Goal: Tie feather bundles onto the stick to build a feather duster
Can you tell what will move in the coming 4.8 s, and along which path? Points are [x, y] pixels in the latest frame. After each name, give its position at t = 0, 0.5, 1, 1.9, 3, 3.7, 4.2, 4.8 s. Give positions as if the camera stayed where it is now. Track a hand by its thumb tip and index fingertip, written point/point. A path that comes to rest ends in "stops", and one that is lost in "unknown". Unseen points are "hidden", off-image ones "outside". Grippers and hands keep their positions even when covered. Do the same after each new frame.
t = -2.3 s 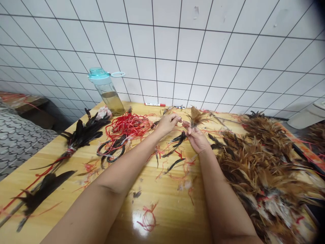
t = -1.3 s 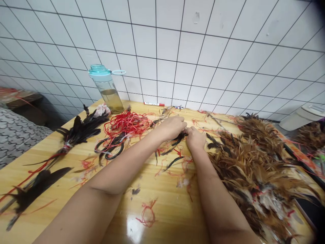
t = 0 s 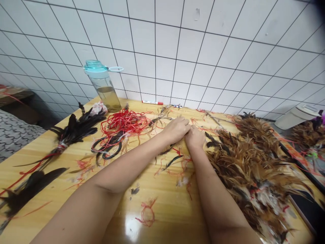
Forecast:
small brown feather bundle: [187, 120] [179, 122] [189, 117] [185, 117] [183, 128] [187, 117] [182, 117] [179, 117]
left hand: [188, 129]/[186, 131] [175, 125]/[179, 126] [183, 126]/[183, 130] [185, 127]/[184, 129] [182, 132]/[185, 130] [185, 127]/[183, 125] [184, 125]/[183, 124] [183, 129]/[183, 129]
right hand: [189, 131]/[186, 133] [181, 127]/[181, 133] [182, 129]/[186, 128] [180, 132]/[184, 130] [181, 128]/[184, 131] [179, 131]/[183, 132] [181, 129]/[185, 132] [181, 128]/[186, 132]

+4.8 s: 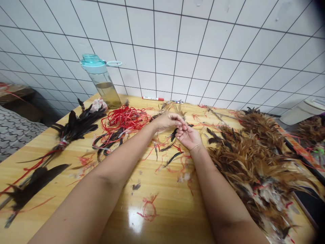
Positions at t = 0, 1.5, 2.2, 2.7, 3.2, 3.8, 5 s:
small brown feather bundle: [180, 113] [182, 120] [181, 123] [183, 122] [183, 123] [180, 123] [183, 122]
left hand: [184, 125]/[184, 125] [176, 118]/[179, 119] [179, 124]/[180, 125] [179, 124]/[180, 125] [178, 124]/[180, 125] [176, 122]/[178, 123] [182, 123]/[178, 128]
right hand: [182, 124]/[187, 129] [187, 120]/[187, 125] [180, 126]/[182, 125] [183, 124]/[184, 125] [186, 123]/[187, 124] [178, 129]/[179, 132] [184, 125]/[182, 129]

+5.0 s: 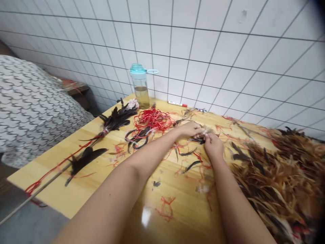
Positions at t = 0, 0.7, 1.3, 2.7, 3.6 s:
small brown feather bundle: [206, 131] [205, 99] [174, 115] [178, 116] [178, 116]
left hand: [205, 132]/[200, 137] [201, 111]/[198, 114] [172, 115]/[172, 112] [164, 210]/[166, 208] [186, 185]/[188, 177]
right hand: [207, 135]/[203, 139] [202, 138]/[201, 138] [202, 137]/[200, 137] [201, 145]/[199, 144] outside

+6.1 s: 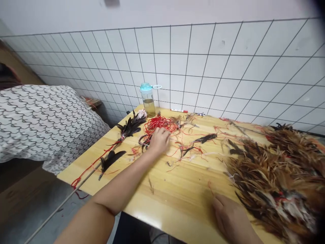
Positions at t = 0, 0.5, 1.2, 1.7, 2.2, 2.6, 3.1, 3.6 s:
short piece of red string: hidden hidden [149, 107] [144, 120] [142, 125] [149, 149] [164, 181] [165, 183]
left hand: [169, 136]/[171, 136] [150, 127]/[149, 122] [145, 103]/[148, 103] [142, 123]/[144, 120] [141, 126]/[142, 128] [149, 152]/[147, 153] [163, 181]/[159, 181] [163, 178]/[161, 179]
right hand: [218, 205]/[216, 213] [218, 201]/[217, 207] [219, 200]/[217, 202] [218, 199]/[217, 201] [218, 198]/[218, 202] [203, 187]/[201, 182] [173, 181]/[170, 190] [176, 183]/[174, 193]

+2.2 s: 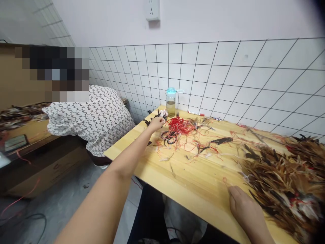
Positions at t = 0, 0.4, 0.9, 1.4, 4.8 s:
black feather duster on a stick with red string: [149, 123] [149, 123] [149, 123] [149, 123] [166, 124]
short piece of red string: [166, 123] [177, 140] [189, 166] [190, 167] hidden
left hand: [166, 123]/[165, 125] [178, 142]/[175, 143] [190, 164]/[186, 164] [189, 162]/[186, 164] [160, 157]/[159, 157]
right hand: [232, 193]/[231, 197] [219, 179]/[217, 176] [195, 168]/[192, 174] [198, 169]/[196, 176] [253, 197]/[253, 194]

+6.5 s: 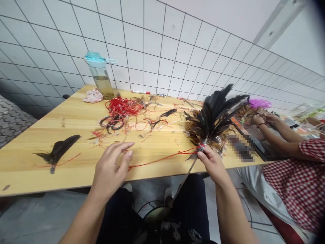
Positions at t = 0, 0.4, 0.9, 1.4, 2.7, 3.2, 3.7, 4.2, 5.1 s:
black feather duster on a stick with red string: [202, 146] [202, 155] [213, 156] [249, 161] [202, 144] [197, 144] [201, 143] [203, 139] [206, 138]
small brown feather bundle: hidden hidden hidden [216, 146] [198, 142] [194, 141] [201, 137] [201, 132] [202, 131]
small dark feather scrap: hidden hidden hidden hidden hidden hidden hidden [194, 153] [177, 134]
left hand: [131, 152]/[134, 144] [204, 163]/[202, 163] [210, 160]/[208, 163] [216, 154]/[216, 153] [199, 144]/[200, 148] [195, 143]/[197, 142] [187, 138]/[184, 125] [190, 148]/[191, 142] [179, 128]/[179, 130]
right hand: [197, 151]/[195, 151] [201, 163]/[198, 165] [213, 163]/[205, 165] [250, 164]/[241, 165] [204, 146]/[195, 153] [196, 148]/[193, 154] [199, 145]/[195, 153] [202, 139]/[199, 148] [205, 139]/[202, 146]

